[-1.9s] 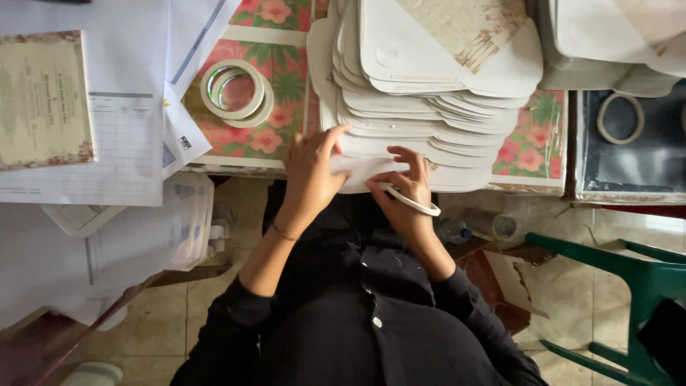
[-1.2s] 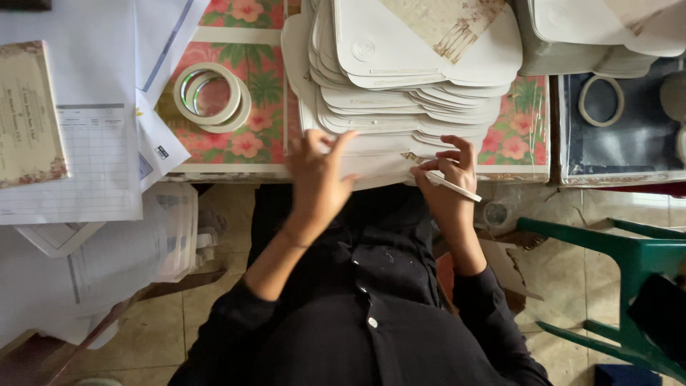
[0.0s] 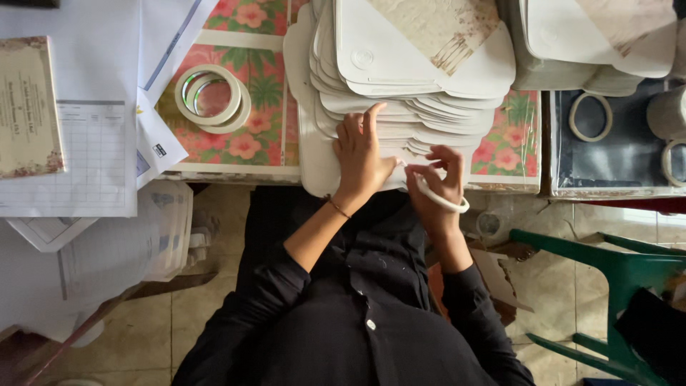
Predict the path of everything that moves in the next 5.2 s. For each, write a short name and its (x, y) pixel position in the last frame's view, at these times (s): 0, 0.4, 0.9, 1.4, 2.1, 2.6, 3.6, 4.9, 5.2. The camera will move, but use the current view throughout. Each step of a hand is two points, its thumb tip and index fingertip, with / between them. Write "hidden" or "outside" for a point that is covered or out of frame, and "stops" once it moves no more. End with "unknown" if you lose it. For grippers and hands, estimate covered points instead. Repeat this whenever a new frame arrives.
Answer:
thin white tape roll: (441, 195) (407, 206) (401, 210) (442, 196) (447, 186) (441, 214) (444, 202) (442, 187) (438, 204)
fanned stack of white envelope blanks: (399, 99) (399, 99) (397, 103) (399, 102) (399, 97) (399, 97) (394, 102) (399, 75) (399, 75)
left hand: (398, 172)/(382, 113) (353, 161)/(344, 106) (337, 193)/(328, 132) (385, 187)/(385, 145) (386, 166)/(384, 108) (394, 166)/(386, 112) (347, 197)/(342, 143) (400, 173)/(385, 131) (399, 172)/(387, 134)
right hand: (411, 172)/(416, 172) (371, 185)/(375, 182) (365, 187)/(370, 181) (408, 183)/(418, 180) (416, 169)/(429, 165) (408, 183)/(412, 184) (407, 191)/(416, 187) (410, 170)/(413, 168) (410, 175)/(411, 176)

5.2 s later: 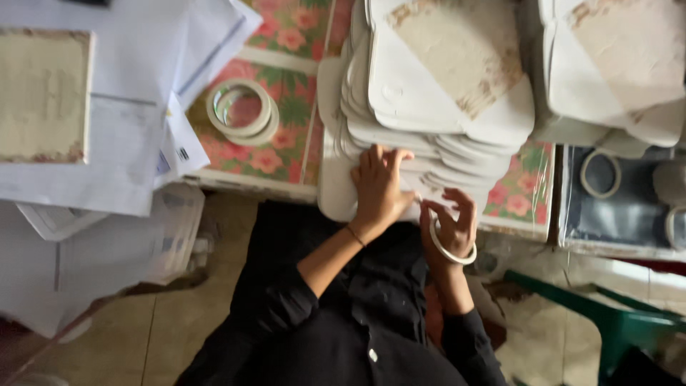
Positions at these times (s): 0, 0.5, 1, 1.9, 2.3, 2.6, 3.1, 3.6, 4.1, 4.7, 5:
thin white tape roll: (452, 241) (422, 249) (396, 248) (503, 226) (465, 224) (462, 233) (425, 244) (412, 249) (455, 241) (459, 226) (467, 228)
fanned stack of white envelope blanks: (427, 120) (421, 140) (422, 141) (437, 140) (424, 135) (423, 139) (423, 139) (423, 142) (424, 139) stops
left hand: (414, 204)/(408, 166) (354, 203)/(360, 167) (350, 222)/(353, 178) (445, 138)/(436, 149) (403, 201)/(414, 163) (412, 203)/(413, 151) (370, 189)/(371, 141) (348, 226)/(348, 171) (404, 223)/(413, 188) (402, 202)/(419, 164) (411, 202)/(417, 152)
right hand: (426, 209)/(427, 211) (386, 228)/(391, 223) (361, 222)/(364, 218) (476, 176)/(485, 182) (434, 205)/(438, 201) (434, 207)/(436, 205) (390, 226)/(395, 221) (375, 222)/(384, 213) (422, 220)/(433, 220) (431, 206)/(440, 204) (437, 205)/(446, 194)

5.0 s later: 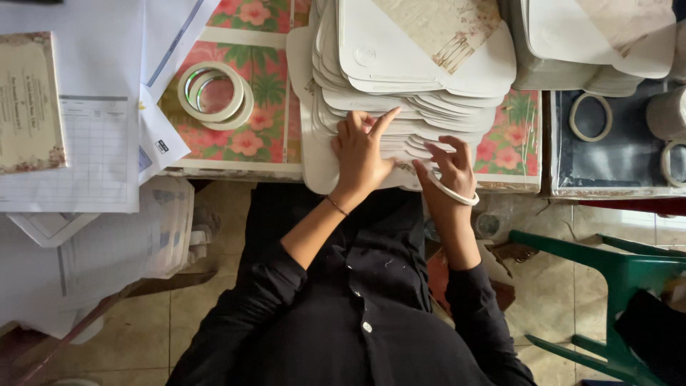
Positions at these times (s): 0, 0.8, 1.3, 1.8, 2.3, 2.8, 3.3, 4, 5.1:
thin white tape roll: (452, 187) (388, 206) (444, 200) (461, 192) (450, 183) (448, 201) (424, 207) (438, 198) (446, 178)
fanned stack of white envelope blanks: (401, 96) (399, 101) (398, 101) (405, 82) (407, 72) (401, 89) (401, 89) (396, 97) (402, 92)
left hand: (396, 169)/(395, 117) (327, 187)/(329, 131) (335, 199)/(330, 144) (395, 179)/(401, 158) (390, 160)/(397, 115) (399, 169)/(393, 117) (338, 171)/(338, 127) (335, 195)/(326, 146) (403, 180)/(401, 136)
right hand: (420, 167)/(429, 155) (348, 197)/(353, 192) (407, 183)/(419, 182) (419, 169)/(430, 171) (421, 167)/(424, 164) (417, 174)/(417, 175) (387, 191)/(391, 182) (399, 184)/(407, 182) (414, 167)/(417, 165)

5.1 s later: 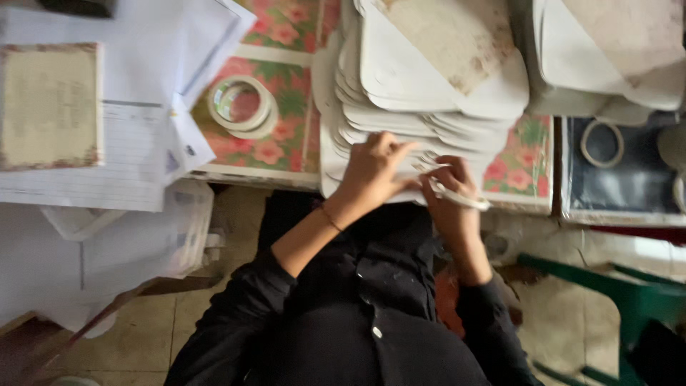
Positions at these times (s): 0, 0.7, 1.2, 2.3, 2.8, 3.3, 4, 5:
thin white tape roll: (459, 195) (440, 221) (446, 239) (442, 228) (402, 221) (426, 226) (480, 197) (459, 235)
left hand: (417, 195)/(417, 153) (406, 191)/(403, 149) (405, 188)/(402, 150) (368, 180)/(367, 154) (341, 198)/(345, 162) (351, 212)/(348, 161) (407, 149)/(403, 154) (411, 186)/(410, 143)
right hand: (428, 184)/(431, 181) (411, 197)/(414, 200) (417, 211)/(422, 209) (414, 201)/(419, 198) (363, 210)/(368, 203) (390, 206)/(396, 205) (445, 163)/(456, 169) (427, 205)/(430, 204)

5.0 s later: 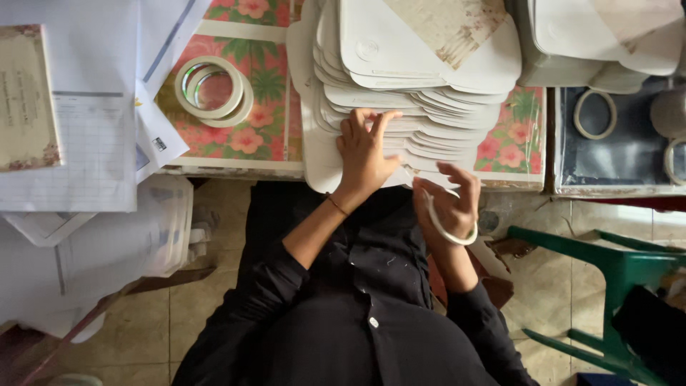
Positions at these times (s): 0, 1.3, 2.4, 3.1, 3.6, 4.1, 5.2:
thin white tape roll: (450, 220) (452, 193) (446, 210) (388, 206) (445, 198) (487, 181) (440, 215)
fanned stack of white envelope blanks: (403, 94) (407, 90) (406, 88) (405, 96) (403, 90) (414, 59) (404, 91)
left hand: (399, 168)/(396, 122) (409, 209)/(412, 158) (400, 168)/(394, 126) (334, 196)/(335, 154) (347, 196)/(351, 155) (416, 94)/(410, 113) (387, 157)/(384, 118)
right hand: (417, 189)/(420, 188) (416, 174)/(424, 173) (413, 182)/(416, 183) (347, 195)/(353, 191) (409, 183)/(419, 181) (456, 130)/(457, 143) (402, 189)/(409, 182)

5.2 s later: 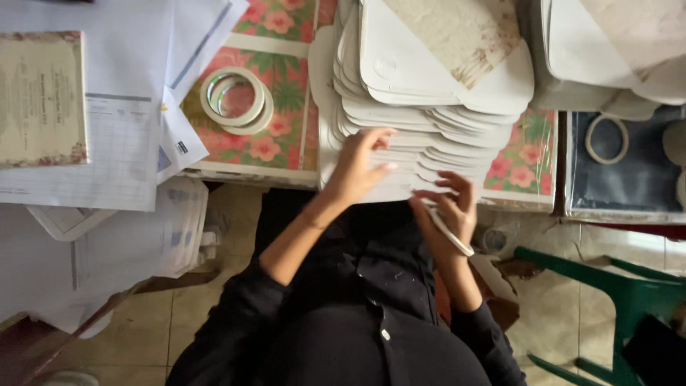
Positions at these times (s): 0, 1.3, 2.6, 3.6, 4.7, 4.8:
thin white tape roll: (450, 231) (473, 214) (421, 220) (461, 213) (455, 225) (458, 232)
left hand: (400, 171)/(399, 133) (406, 206)/(416, 173) (359, 180)/(362, 133) (419, 218)/(425, 170) (412, 183)/(409, 139) (408, 184)/(407, 140)
right hand: (413, 203)/(421, 196) (431, 188)/(442, 188) (382, 206)/(386, 200) (425, 195)/(437, 194) (428, 192)/(428, 201) (424, 199)/(429, 200)

